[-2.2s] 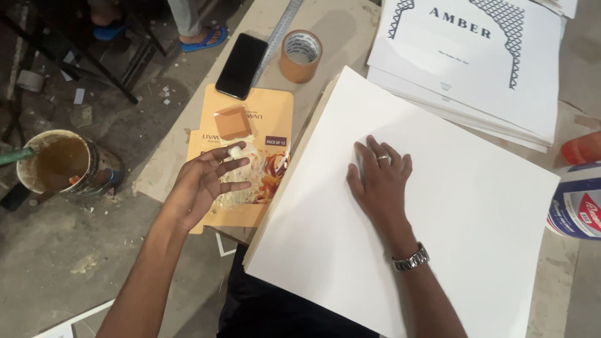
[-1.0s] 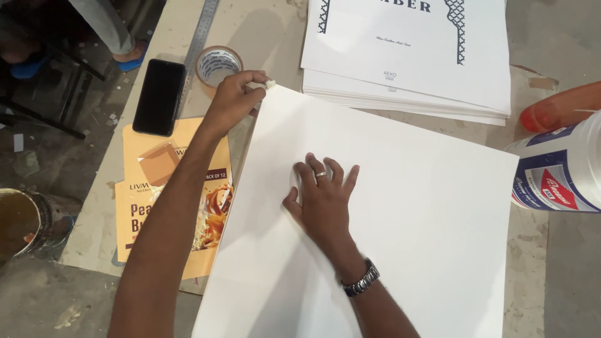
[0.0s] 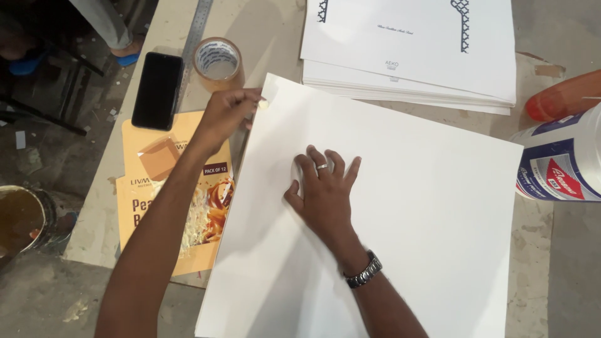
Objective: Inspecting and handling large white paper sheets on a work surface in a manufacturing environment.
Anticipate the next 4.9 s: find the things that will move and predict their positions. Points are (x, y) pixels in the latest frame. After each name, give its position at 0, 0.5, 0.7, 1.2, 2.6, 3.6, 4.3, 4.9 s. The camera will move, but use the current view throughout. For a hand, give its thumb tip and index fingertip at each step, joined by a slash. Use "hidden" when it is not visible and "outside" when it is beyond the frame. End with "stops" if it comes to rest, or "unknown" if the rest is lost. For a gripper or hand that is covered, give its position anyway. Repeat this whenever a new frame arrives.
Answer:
left hand: (254, 102)/(263, 101) (231, 183)/(243, 176) (219, 225)/(233, 215) (189, 329)/(201, 325) outside (260, 85)/(268, 80) (259, 76)/(272, 71) (237, 168)/(249, 161)

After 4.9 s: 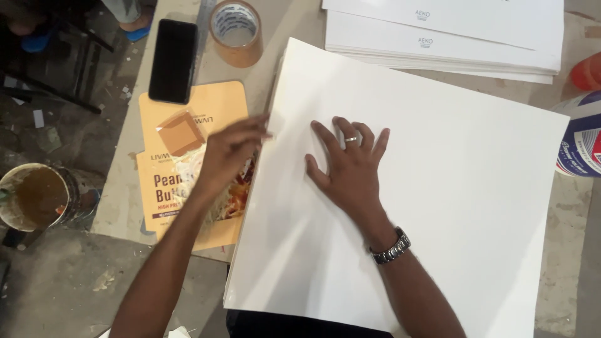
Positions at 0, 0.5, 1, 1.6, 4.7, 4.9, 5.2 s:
large white paper sheet: (399, 197) (399, 197) (399, 197) (388, 206) hidden hidden hidden
left hand: (257, 142)/(270, 135) (216, 303)/(230, 301) (296, 335)/(306, 294) (289, 323)/(310, 280) unknown
right hand: (308, 160)/(317, 126) (310, 159)/(318, 127) (314, 194)/(321, 166) outside/(328, 287) (365, 61)/(367, 45) (346, 93)/(353, 73) (330, 91)/(341, 78)

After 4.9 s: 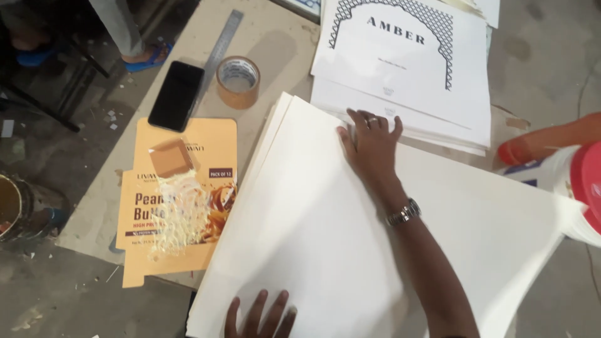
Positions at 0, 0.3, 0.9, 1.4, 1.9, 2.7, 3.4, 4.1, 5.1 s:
left hand: (289, 331)/(288, 309) outside/(250, 306) outside/(217, 298) (227, 334)/(200, 291) (169, 244)/(146, 214) (180, 222)/(165, 196) (178, 214)/(189, 191) (276, 112)/(278, 94) (275, 106)/(286, 92)
right hand: (339, 132)/(345, 118) (326, 129)/(336, 121) (318, 130)/(337, 123) (325, 124)/(341, 116) (318, 134)/(337, 113) (317, 138)/(335, 120) (316, 139)/(337, 117) stops

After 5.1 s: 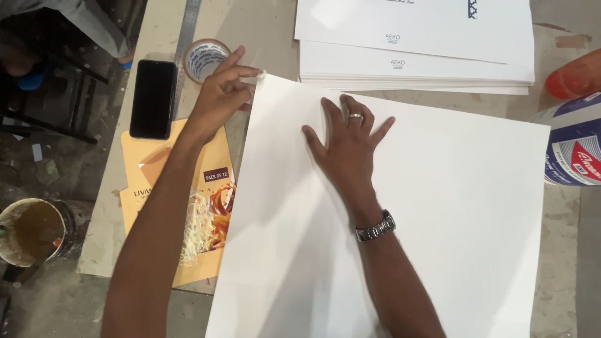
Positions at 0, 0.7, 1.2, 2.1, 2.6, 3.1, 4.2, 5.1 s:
left hand: (249, 94)/(259, 72) (251, 89)/(259, 74) (242, 126)/(253, 117) (223, 299)/(226, 293) (211, 336)/(214, 329) outside (198, 222)/(193, 197) (220, 135)/(232, 109)
right hand: (304, 131)/(327, 101) (305, 132)/(328, 102) (304, 132)/(327, 101) (311, 132)/(330, 104) (314, 131)/(331, 105) (317, 133)/(334, 104) (311, 131)/(331, 105) (306, 130)/(329, 101)

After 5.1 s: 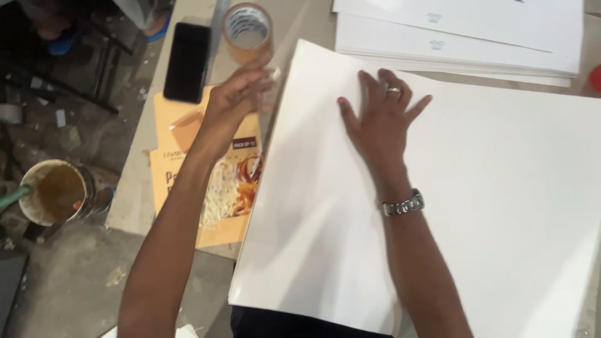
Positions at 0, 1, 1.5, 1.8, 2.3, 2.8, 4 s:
left hand: (258, 99)/(272, 74) (285, 56)/(297, 43) (272, 120)/(282, 113) (251, 195)/(262, 187) (223, 305)/(230, 300) (228, 323)/(231, 313) (301, 306)/(327, 251)
right hand: (341, 104)/(367, 76) (340, 104)/(367, 76) (341, 103)/(368, 75) (343, 102)/(369, 75) (341, 104)/(364, 76) (340, 104)/(363, 78) (346, 269)/(350, 220)

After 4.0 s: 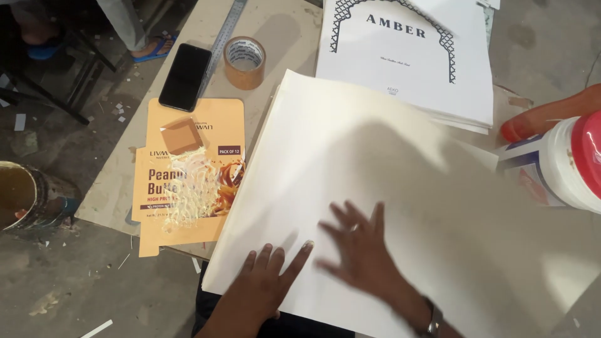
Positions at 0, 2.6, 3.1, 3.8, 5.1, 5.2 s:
large white paper sheet: (376, 207) (410, 56) (408, 55) hidden hidden hidden
right hand: (317, 266)/(323, 222) (357, 99)/(373, 70) (369, 88)/(373, 77) (360, 97)/(358, 87) (300, 172)/(313, 144) (300, 171)/(312, 144)

